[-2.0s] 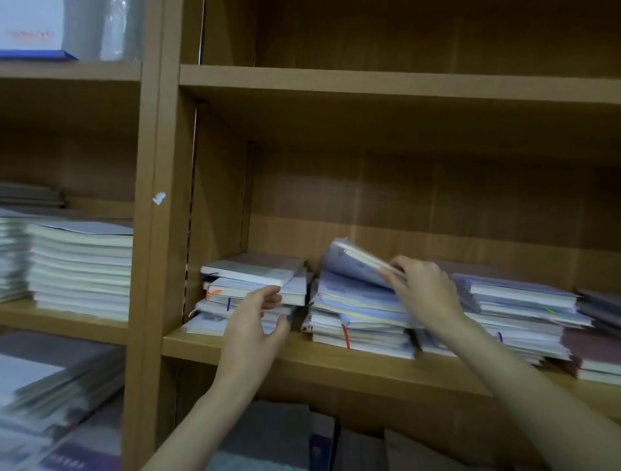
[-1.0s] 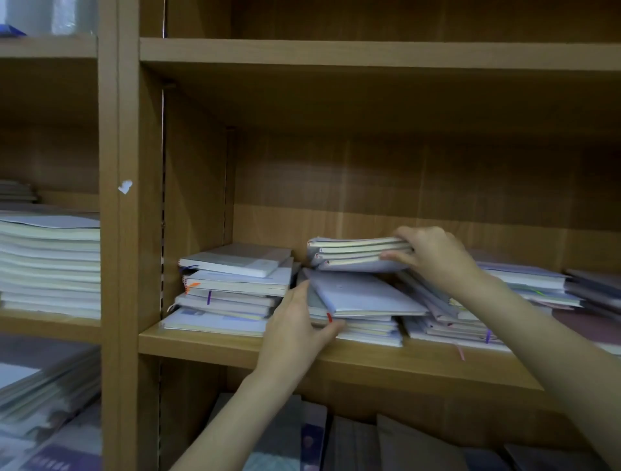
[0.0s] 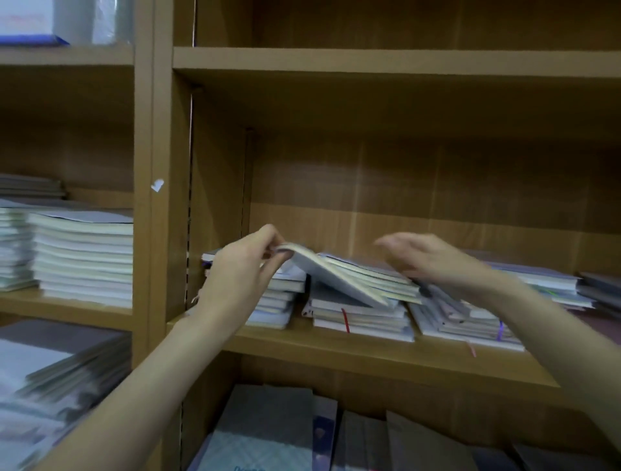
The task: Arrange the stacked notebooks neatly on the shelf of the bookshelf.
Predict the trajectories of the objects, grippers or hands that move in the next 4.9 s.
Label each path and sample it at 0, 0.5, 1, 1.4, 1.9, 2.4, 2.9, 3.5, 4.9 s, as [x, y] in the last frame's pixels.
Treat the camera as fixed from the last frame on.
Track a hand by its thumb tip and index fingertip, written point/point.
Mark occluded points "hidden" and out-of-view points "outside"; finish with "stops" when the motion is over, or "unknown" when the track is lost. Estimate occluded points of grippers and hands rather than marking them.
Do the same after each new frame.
bunch of thin lavender notebooks: [374, 278] [374, 278] [363, 284] [368, 276] [376, 259] [361, 292] stops
thin lavender notebook: [332, 275] [380, 149] [361, 263] [368, 262] [385, 254] [380, 277] stops
gray-green notebook with red ribbon: [351, 304] [351, 304] [340, 304] [352, 293] [362, 273] [246, 195] [242, 248] [242, 247] [249, 249]
stack of thick white notebooks with ribbons: [277, 286] [277, 286] [277, 286] [277, 286] [277, 286] [277, 286] [230, 286] [233, 285] [245, 285]
left hand: [293, 252]/[285, 249] [332, 150]/[328, 147] [303, 302]/[309, 294] [319, 294]/[331, 289] [333, 246]/[336, 254] [209, 193]/[210, 195] [184, 291]/[192, 269] [181, 305]/[187, 277] [243, 323]/[219, 298]
right hand: [373, 243]/[364, 245] [418, 144]/[398, 121] [358, 308]/[356, 261] [361, 297]/[362, 257] [376, 274]/[375, 254] [294, 230]/[299, 203] [258, 267]/[266, 236] [262, 262]/[272, 232] [270, 282]/[271, 239]

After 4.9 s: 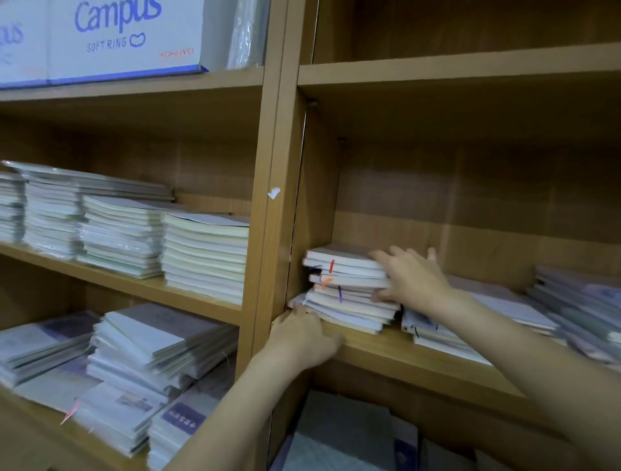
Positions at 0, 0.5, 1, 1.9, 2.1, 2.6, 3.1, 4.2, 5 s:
gray-green notebook with red ribbon: [344, 256] [331, 255] [331, 255] [350, 228] [337, 249] [353, 264] stops
stack of thick white notebooks with ribbons: [349, 293] [331, 290] [331, 290] [353, 259] [346, 279] [363, 293] stops
thin pale notebook with black logo: [340, 318] [340, 318] [340, 318] [355, 290] [356, 308] [324, 307] [390, 188] [551, 232] outside
left hand: [343, 330]/[314, 303] [332, 339]/[320, 298] [333, 338]/[325, 294] [332, 308]/[335, 298] [324, 309]/[325, 301] [297, 331]/[286, 328] [357, 367]/[328, 341] [425, 302]/[426, 289] [409, 332]/[418, 304]
right hand: [366, 292]/[366, 248] [337, 311]/[340, 248] [343, 317]/[347, 267] [357, 269]/[360, 228] [351, 294]/[348, 252] [357, 309]/[358, 307] [432, 144]/[423, 142] outside/[610, 209] [556, 301]/[541, 285]

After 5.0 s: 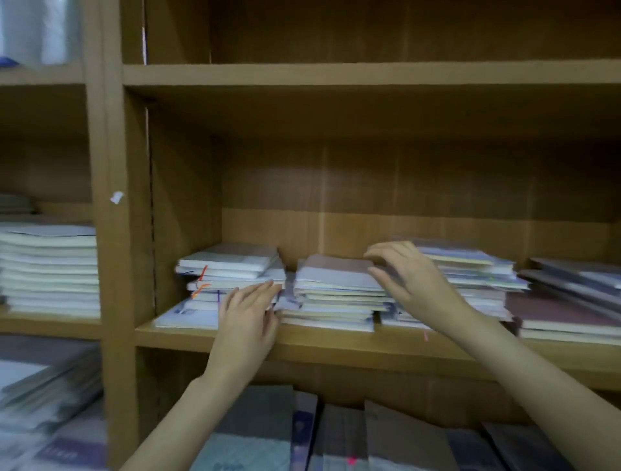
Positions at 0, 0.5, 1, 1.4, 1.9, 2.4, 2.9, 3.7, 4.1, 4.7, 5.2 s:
stack of thick white notebooks with ribbons: [228, 285] [228, 285] [228, 285] [228, 285] [236, 293] [230, 285] [233, 300] stops
thin pale notebook with black logo: [448, 253] [448, 253] [448, 253] [448, 253] [448, 253] [448, 253] [448, 253] [448, 253] [440, 253] [456, 238] [592, 239]
thin pale notebook with pink sticker: [192, 317] [192, 317] [182, 325] [171, 327] [221, 332] [217, 324] [175, 240] [442, 242] [444, 242] [456, 224] [592, 227]
left hand: [270, 314]/[278, 288] [169, 330]/[167, 304] [152, 338]/[157, 313] [136, 329]/[152, 312] [224, 342]/[220, 311] [206, 304]/[208, 297] [139, 250]/[142, 219] [377, 262]/[388, 220] [389, 248]/[394, 249] [440, 227]/[442, 237] [460, 267]/[468, 255]
right hand: [367, 268]/[365, 257] [208, 346]/[221, 311] [207, 333]/[225, 309] [198, 346]/[214, 337] [251, 353]/[248, 338] [254, 344]/[255, 343] [209, 170]/[214, 170] [492, 251]/[489, 246] [470, 255]/[470, 239] [494, 283]/[480, 248] outside

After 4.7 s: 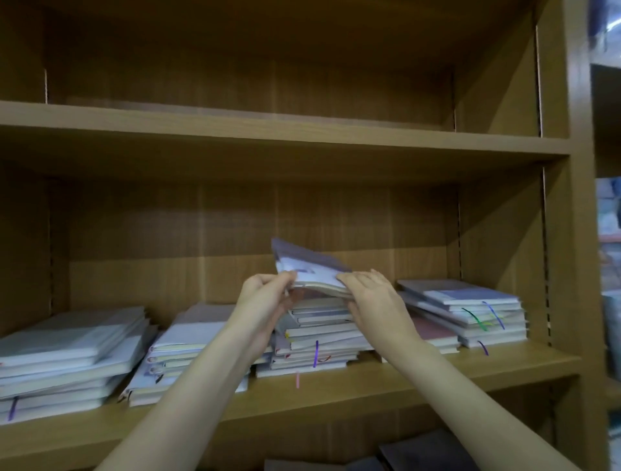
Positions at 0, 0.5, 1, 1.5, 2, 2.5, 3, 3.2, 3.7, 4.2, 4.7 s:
stack of thick white notebooks with ribbons: [63, 384] [63, 384] [63, 384] [63, 384] [63, 384] [63, 384] [52, 385] [32, 384] [46, 384] stops
thin pale notebook with black logo: [315, 278] [421, 266] [455, 294] stops
thin pale notebook with pink sticker: [312, 265] [419, 256] [453, 285] stops
thick notebook with purple-banded cover: [318, 304] [318, 304] [318, 304] [323, 293] [245, 283] [46, 327] [49, 327] [50, 325] [58, 324] stops
left hand: [296, 270]/[297, 281] [323, 305]/[330, 292] [298, 321]/[281, 287] [316, 328]/[303, 283] [213, 321]/[206, 277] [9, 436]/[10, 393] [62, 416]/[38, 420] [3, 425]/[6, 362] [47, 423]/[41, 377] [240, 344]/[245, 312] [283, 323]/[277, 291]
right hand: [353, 315]/[339, 284] [467, 288]/[450, 262] [392, 302]/[392, 271] [334, 310]/[339, 286] [284, 298]/[275, 279] [73, 336]/[78, 314] [64, 345]/[92, 317] [67, 346]/[75, 317] [114, 351]/[122, 296] [330, 310]/[334, 290] [348, 319]/[347, 303]

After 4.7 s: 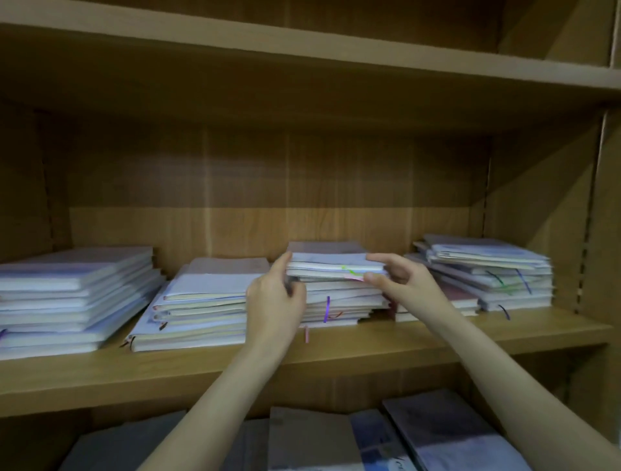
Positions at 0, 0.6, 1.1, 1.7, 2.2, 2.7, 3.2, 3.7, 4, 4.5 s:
few white notebooks with green ribbon: [333, 262] [320, 259] [334, 253] [338, 259] [345, 252] [339, 258] [333, 263] stops
thick white notebook with purple ribbon: [338, 295] [338, 295] [338, 295] [338, 295] [338, 295] [327, 306] [327, 309] [332, 310] [336, 309] [340, 306]
left hand: [293, 277]/[287, 243] [262, 314]/[267, 292] [312, 292]/[303, 254] [307, 301]/[303, 262] [316, 289]/[311, 263] [289, 313]/[282, 289] [278, 312]/[278, 292] [294, 307]/[285, 292] [294, 319]/[288, 295] [304, 319]/[297, 281]
right hand: [363, 276]/[362, 259] [327, 287]/[333, 252] [356, 266]/[352, 254] [359, 286]/[355, 251] [364, 265]/[364, 249] [356, 272]/[359, 247] [351, 279]/[353, 251] [352, 325]/[359, 255] [364, 292]/[361, 258] [373, 289]/[374, 252]

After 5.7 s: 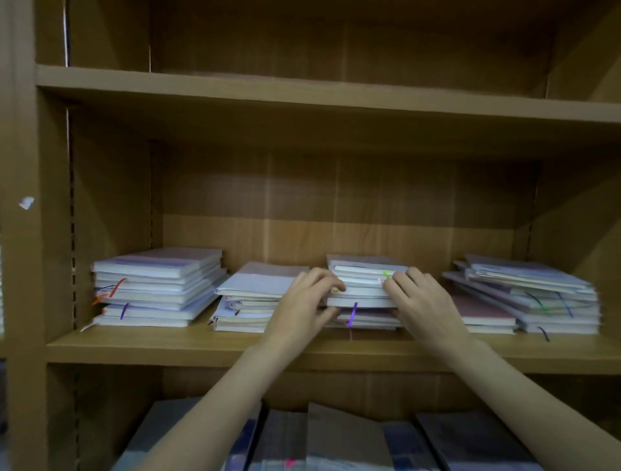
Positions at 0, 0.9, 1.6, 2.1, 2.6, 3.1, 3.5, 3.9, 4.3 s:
few white notebooks with green ribbon: [366, 270] hidden [387, 277] stops
thick white notebook with purple ribbon: [361, 302] [375, 261] [157, 222] [145, 256] [155, 254] stops
left hand: [340, 306]/[344, 286] [327, 281]/[328, 264] [150, 252]/[125, 206] [125, 337]/[125, 299] [115, 318]/[113, 282] [231, 319]/[222, 279] [226, 313]/[213, 273] [213, 310]/[208, 273] [204, 317]/[206, 277]
right hand: [405, 306]/[395, 288] [417, 243]/[424, 232] [183, 225]/[168, 214] [148, 270]/[161, 259] [213, 269]/[224, 246] [290, 316]/[293, 283] [293, 322]/[290, 282] [314, 298]/[292, 276] [296, 294]/[293, 276]

